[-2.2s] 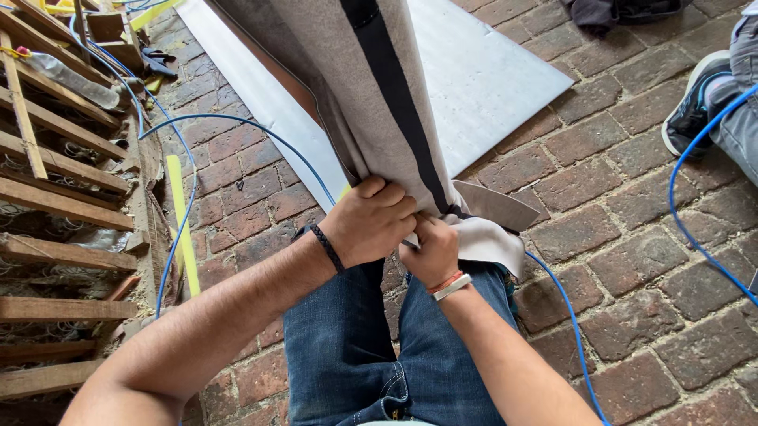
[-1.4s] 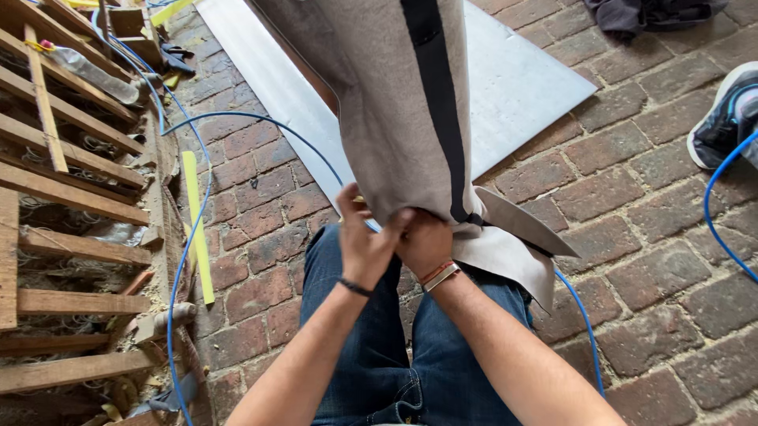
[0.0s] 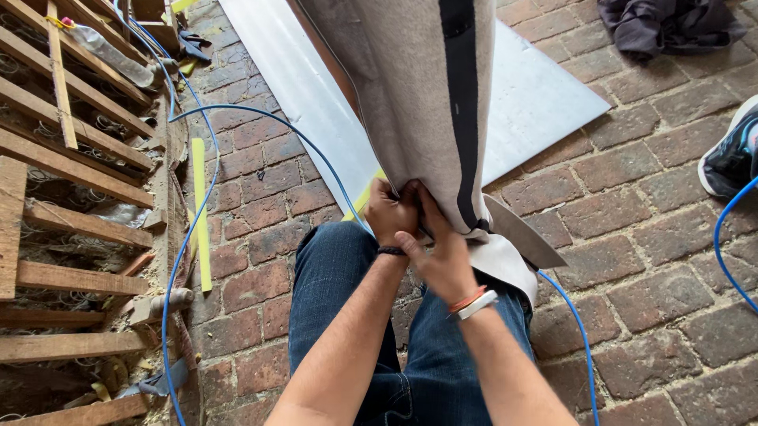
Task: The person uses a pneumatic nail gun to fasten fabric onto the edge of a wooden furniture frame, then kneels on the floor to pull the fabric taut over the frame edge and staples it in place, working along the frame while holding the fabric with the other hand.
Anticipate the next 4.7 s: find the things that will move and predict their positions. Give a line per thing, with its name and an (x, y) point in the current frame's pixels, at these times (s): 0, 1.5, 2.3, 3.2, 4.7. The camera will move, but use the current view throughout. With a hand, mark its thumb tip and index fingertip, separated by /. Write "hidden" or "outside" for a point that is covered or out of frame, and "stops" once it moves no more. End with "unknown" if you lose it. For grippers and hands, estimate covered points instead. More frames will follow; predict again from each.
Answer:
grey upholstery fabric with black stripe: (426, 118) (425, 119) (471, 109) (477, 87) (439, 71)
blue pneumatic staple gun: hidden (733, 352) (448, 239) (447, 233) (541, 275)
left hand: (418, 171)/(397, 183) (420, 169)/(386, 162) (424, 187)/(402, 172) (424, 190)/(404, 173) (399, 132)/(369, 136)
right hand: (401, 236)/(421, 189) outside (420, 240)/(429, 239) (417, 233)/(428, 222) (499, 180)/(554, 136)

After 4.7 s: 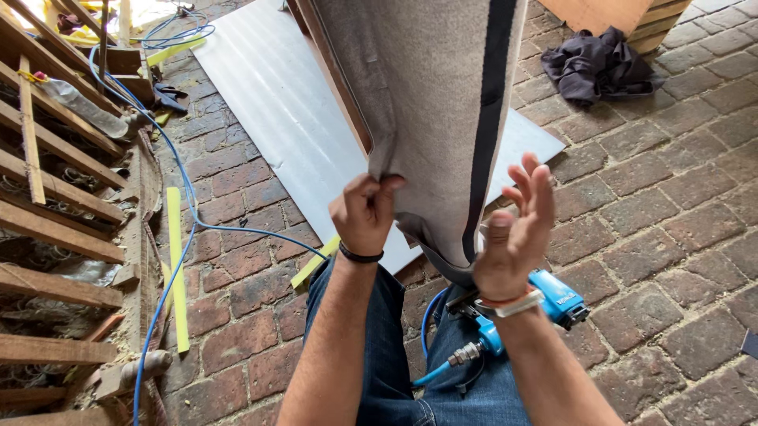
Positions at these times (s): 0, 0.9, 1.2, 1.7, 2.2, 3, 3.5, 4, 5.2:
grey upholstery fabric with black stripe: (432, 124) (428, 71) (431, 68) (439, 114) (429, 119) (436, 107) (439, 90) (446, 64) (429, 71)
blue pneumatic staple gun: (539, 304) (539, 304) (539, 304) (539, 304) (539, 287) (436, 256) (426, 248) (417, 234) (460, 274)
left hand: (399, 176)/(373, 181) (498, 298)/(480, 202) (452, 243)/(415, 156) (434, 208)/(409, 164) (406, 183)/(407, 160) (415, 187)/(410, 163) (393, 185)/(405, 157) (394, 195)/(401, 152) (346, 200)/(359, 180)
right hand: (498, 214)/(540, 176) (420, 200)/(518, 164) (418, 199)/(504, 152) (545, 337)/(545, 344) (503, 309)/(512, 297) (410, 261)/(425, 254) (409, 251)/(425, 249) (410, 244)/(432, 240) (470, 282)/(465, 264)

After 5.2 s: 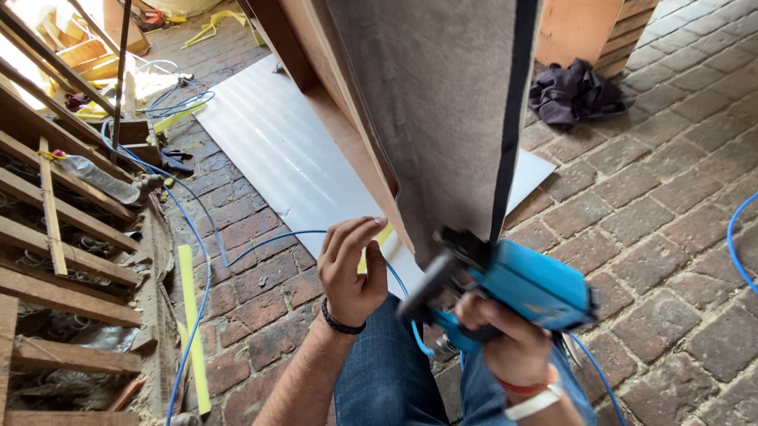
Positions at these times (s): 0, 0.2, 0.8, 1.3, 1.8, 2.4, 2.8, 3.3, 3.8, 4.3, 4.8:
grey upholstery fabric with black stripe: (450, 118) (450, 118) (416, 231) (405, 239) (418, 247) (419, 259) (414, 257) (424, 259) (417, 259) (382, 238) (389, 237)
blue pneumatic staple gun: (512, 288) (591, 303) (594, 339) (579, 340) stops
left hand: (369, 239)/(381, 220) (413, 229)/(407, 200) (467, 317)/(478, 291) (475, 316)/(467, 307) (472, 299)/(441, 297) (442, 316)/(432, 307) (471, 299)/(463, 304) (467, 302)/(456, 299) (477, 303)/(467, 309) (459, 310)/(446, 311) (462, 308)/(448, 308)
right hand: (492, 304)/(485, 288) (578, 314)/(550, 284) (593, 318)/(583, 320) (529, 306)/(524, 297) (485, 280)/(467, 276) (480, 300)/(462, 286) (475, 313)/(471, 306) (487, 295)/(462, 295) (472, 302)/(460, 305) (463, 304)/(458, 304) (492, 293)/(498, 273)

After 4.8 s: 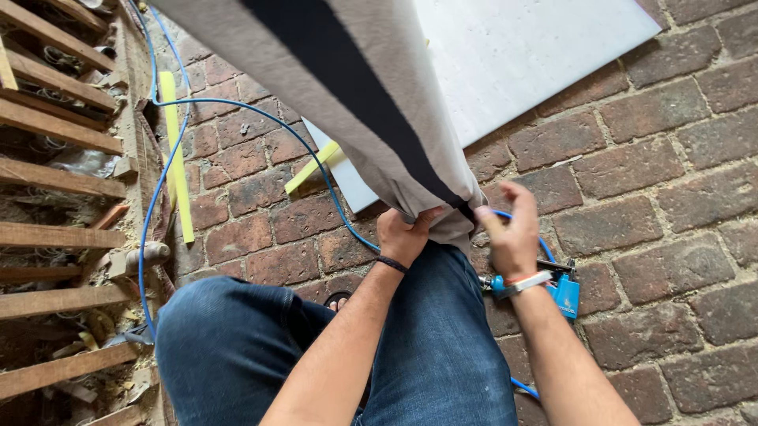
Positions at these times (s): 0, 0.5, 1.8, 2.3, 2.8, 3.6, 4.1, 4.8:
grey upholstery fabric with black stripe: (361, 101) (387, 88) (394, 89) (392, 115) (401, 109) (489, 90) (527, 79) (506, 81)
blue pneumatic staple gun: (557, 292) (557, 292) (557, 292) (557, 292) (548, 287) (553, 290) (433, 229) (436, 215)
left hand: (441, 209)/(428, 204) (445, 201)/(436, 191) (437, 218)/(411, 175) (421, 194)/(430, 175) (407, 199)/(412, 165) (410, 189)/(432, 155) (412, 192)/(434, 171) (413, 190)/(399, 167)
right hand: (480, 202)/(501, 176) (446, 190)/(463, 131) (426, 173)/(476, 153) (456, 213)/(499, 184) (536, 249)/(531, 269) (540, 260)/(538, 266) (431, 230)/(447, 219) (433, 217)/(451, 202)

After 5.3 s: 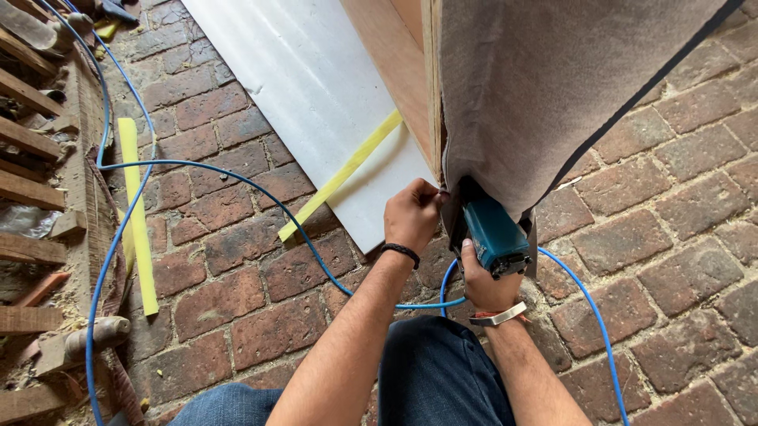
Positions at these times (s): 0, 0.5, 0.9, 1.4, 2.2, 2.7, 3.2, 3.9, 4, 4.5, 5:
grey upholstery fabric with black stripe: (545, 89) (553, 63) (558, 56) (564, 31) (545, 82) (457, 136) (417, 155) (428, 159) (421, 161) (399, 149) (406, 164)
blue pneumatic staple gun: (491, 234) (504, 243) (496, 225) (501, 224) (548, 293) (585, 295) (608, 298) stops
left hand: (438, 195)/(434, 193) (451, 165)/(430, 180) (451, 166)/(431, 178) (442, 169)/(435, 173) (443, 177)/(430, 180) (476, 232)/(438, 205) (471, 238)/(465, 227) (481, 224)/(470, 223) (480, 232)/(470, 228) (462, 239)/(450, 237) (466, 246)/(453, 238)
right hand: (467, 243)/(480, 231) (468, 252)/(481, 241) (462, 233)/(475, 218) (463, 231)/(473, 223) (501, 286)/(503, 284) (565, 279)/(556, 289) (493, 218)/(494, 194) (494, 237)/(481, 229) (493, 239)/(480, 232) (474, 235)/(475, 233) (493, 231)/(478, 234)

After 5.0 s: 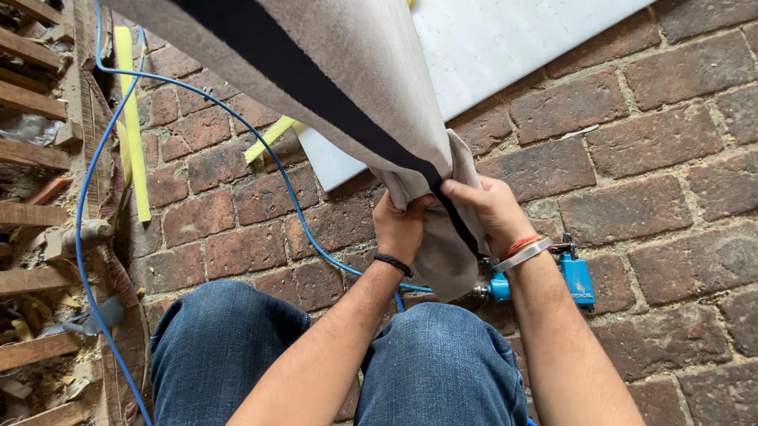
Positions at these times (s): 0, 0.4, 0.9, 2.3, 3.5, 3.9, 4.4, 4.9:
grey upholstery fabric with black stripe: (338, 95) (332, 91) (322, 90) (311, 75) (268, 86) (262, 90) (271, 100) (264, 95)
left hand: (429, 196)/(418, 185) (435, 203)/(429, 192) (436, 216)/(432, 203) (445, 203)/(431, 195) (443, 217)/(435, 207) (432, 211)/(421, 208) (423, 208)/(413, 207) (407, 201)/(400, 203)
right hand: (450, 184)/(440, 185) (445, 191)/(443, 177) (448, 183)/(438, 146) (437, 206)/(447, 194) (449, 211)/(448, 180) (449, 207)/(460, 197) (457, 204)/(470, 188) (450, 200)/(464, 178)

